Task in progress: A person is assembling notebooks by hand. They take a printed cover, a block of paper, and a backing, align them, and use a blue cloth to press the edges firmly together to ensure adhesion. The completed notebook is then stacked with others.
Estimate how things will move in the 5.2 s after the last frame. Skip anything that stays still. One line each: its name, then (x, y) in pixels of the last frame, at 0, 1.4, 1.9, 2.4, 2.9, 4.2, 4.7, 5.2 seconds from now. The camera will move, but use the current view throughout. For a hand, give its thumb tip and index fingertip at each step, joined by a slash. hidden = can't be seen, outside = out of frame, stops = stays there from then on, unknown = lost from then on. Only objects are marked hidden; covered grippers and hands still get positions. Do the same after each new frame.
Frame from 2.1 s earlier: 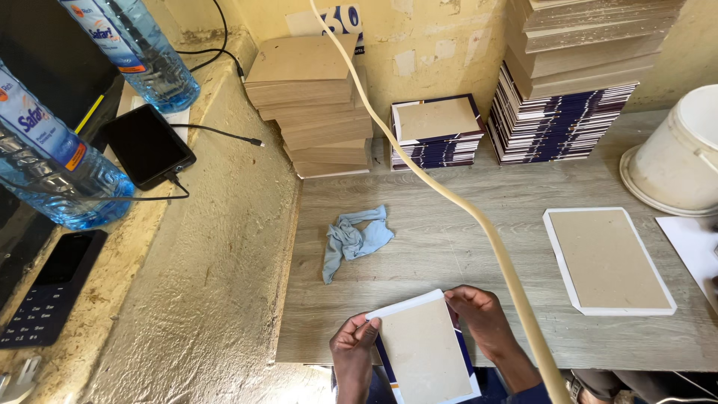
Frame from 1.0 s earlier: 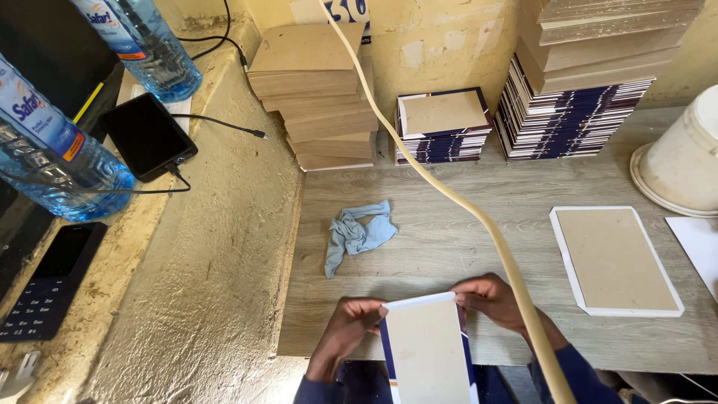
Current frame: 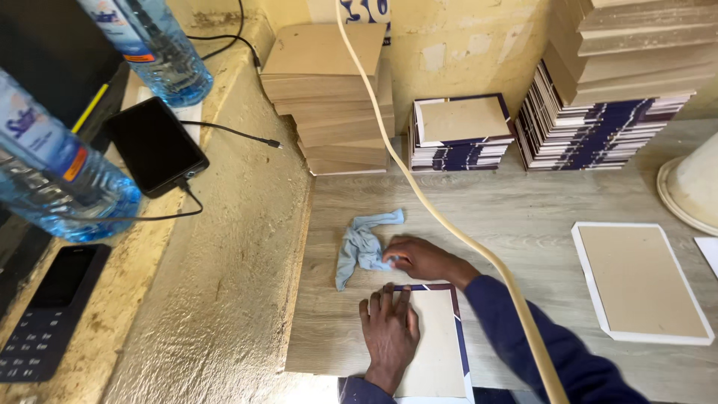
cardboard notebook cover with printed wrap: (429, 342) (479, 353) (468, 132) (459, 122) stops
cardboard notebook cover with printed wrap: (641, 282) (641, 282) (641, 282) (641, 282) (641, 282) (532, 335) (433, 336) (436, 334)
left hand: (412, 315)/(407, 293) (437, 348)/(431, 323) (408, 332)/(416, 325) (428, 289)/(438, 282) (518, 294)/(508, 294) (394, 302)/(421, 307) (401, 323)/(385, 296) (415, 326)/(415, 307)
right hand: (393, 272)/(388, 274) (532, 385)/(521, 371) (469, 165)/(441, 149) (459, 162)/(435, 140) (529, 176)/(521, 171) (605, 353)/(597, 347) (458, 307)/(460, 294) (427, 312)/(428, 310)

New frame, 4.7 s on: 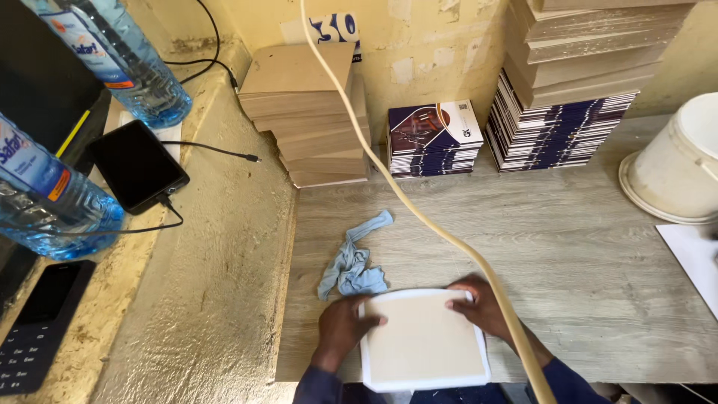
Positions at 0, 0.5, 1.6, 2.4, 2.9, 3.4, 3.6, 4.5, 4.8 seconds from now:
blue cloth: (352, 265) (352, 265) (363, 261) (400, 261) (365, 263) (366, 228) stops
cardboard notebook cover with printed wrap: (423, 338) (426, 336) (434, 339) (435, 341) (432, 340) (437, 366) (459, 359) (415, 325) (415, 326)
left hand: (388, 325)/(373, 300) (403, 328)/(403, 310) (415, 327)/(412, 297) (412, 322)/(407, 306) (421, 329)/(413, 319) outside/(427, 400) (427, 379)/(425, 376) (380, 291)/(375, 288) (394, 316)/(391, 293)
right hand: (444, 307)/(446, 294) (415, 314)/(415, 312) (383, 287)/(391, 293) (429, 299)/(424, 308) (386, 295)/(380, 302) (461, 340)/(472, 336) (454, 342)/(441, 289) (414, 314)/(428, 289) (404, 302)/(406, 304)

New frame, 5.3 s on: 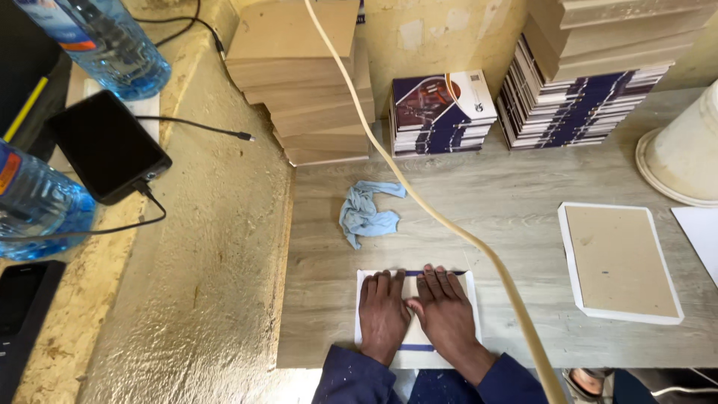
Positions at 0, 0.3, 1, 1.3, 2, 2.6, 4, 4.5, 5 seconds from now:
blue cloth: (366, 212) (366, 212) (397, 236) (393, 234) (341, 204) stops
cardboard notebook cover with printed wrap: (416, 313) (418, 311) (420, 312) (418, 314) (426, 350) (443, 341) (433, 340) (436, 341) (428, 343)
left hand: (405, 307)/(402, 276) (397, 302)/(398, 273) (400, 302)/(402, 275) (397, 305)/(398, 278) (440, 387)/(438, 384) (393, 309)/(400, 330) (382, 311)/(379, 300) (384, 317)/(386, 318) (385, 303)/(392, 300)
right hand: (408, 308)/(422, 281) (428, 312)/(440, 283) (448, 283)/(448, 289) (431, 277)/(439, 286) (438, 313)/(436, 320) (474, 292)/(460, 293) (463, 291)/(460, 293) (473, 290)/(471, 288) (455, 290)/(441, 290)

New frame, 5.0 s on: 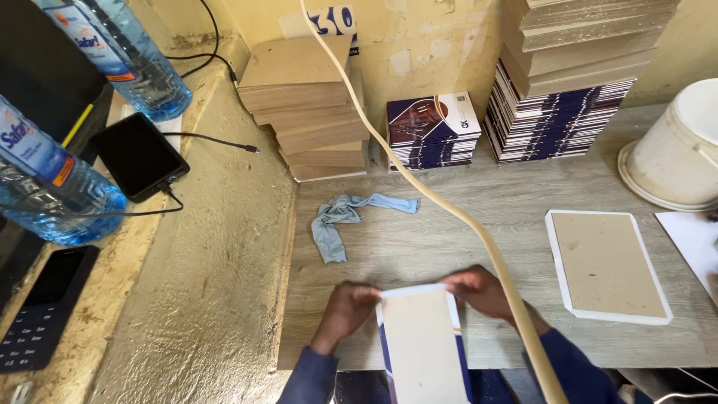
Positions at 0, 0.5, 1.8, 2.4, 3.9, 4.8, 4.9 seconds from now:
blue cloth: (341, 215) (341, 215) (393, 238) (365, 216) stops
cardboard notebook cover with printed wrap: (423, 346) (419, 328) (417, 337) (413, 341) (423, 346) stops
left hand: (382, 308)/(388, 305) (385, 286)/(387, 270) (402, 304)/(394, 293) outside (378, 324)/(379, 317) (374, 317)/(370, 307) (378, 312)/(371, 301)
right hand: (447, 293)/(435, 295) (414, 285)/(419, 280) (438, 288)/(443, 286) (364, 319)/(347, 297) (440, 296)/(441, 285) (452, 295)/(455, 316) (456, 292)/(454, 307)

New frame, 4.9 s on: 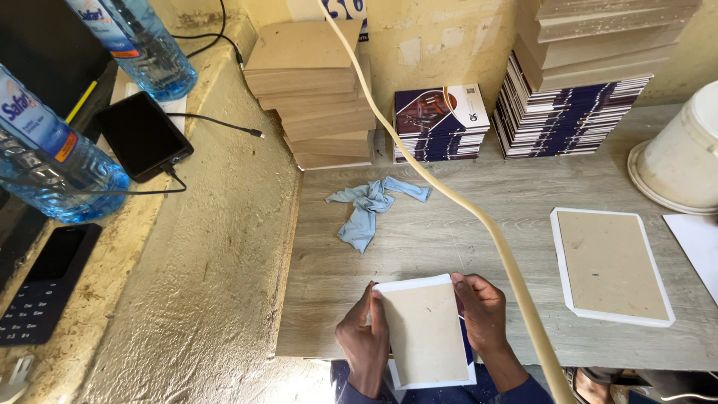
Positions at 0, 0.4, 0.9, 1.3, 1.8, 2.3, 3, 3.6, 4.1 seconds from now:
blue cloth: (368, 205) (368, 205) (368, 205) (368, 205) (368, 205) (379, 205) (403, 225) (380, 226) (380, 226)
cardboard notebook cover with printed wrap: (424, 332) (426, 335) (419, 345) (424, 344) (411, 320) (410, 320) (411, 325) (408, 321) (472, 320)
left hand: (379, 301)/(372, 290) (377, 306)/(378, 322) (383, 309)/(385, 301) (384, 294)/(393, 293) (386, 283)/(389, 272) (398, 292)/(394, 274) (397, 305)/(393, 285) (377, 312)/(374, 286) (362, 309)/(362, 297)
right hand: (457, 285)/(454, 299) (466, 284)/(464, 297) (460, 299)/(453, 307) (444, 292)/(444, 300) (415, 290)/(415, 280) (371, 262)/(369, 261) (436, 281)/(437, 287) (421, 295)/(421, 297) (515, 306)/(511, 337)

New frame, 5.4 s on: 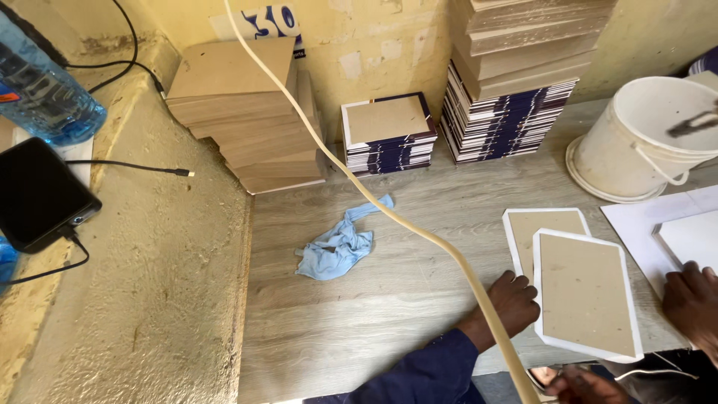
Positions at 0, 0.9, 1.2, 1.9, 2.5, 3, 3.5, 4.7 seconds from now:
blue cloth: (337, 247) (337, 247) (337, 247) (337, 247) (337, 247) (337, 247) (337, 247) (375, 248)
cardboard cover with white paper edges: (536, 245) (487, 292) (459, 323) (485, 352) outside (370, 322) (355, 312) (365, 302)
cardboard cover with white paper edges: (585, 294) (517, 300) (504, 317) (582, 291) stops
left hand: (523, 309)/(523, 322) (493, 339)/(493, 343) (456, 376)/(453, 372) outside outside/(309, 389) (349, 303)/(339, 287) (365, 307)/(356, 281) (369, 313)/(363, 282)

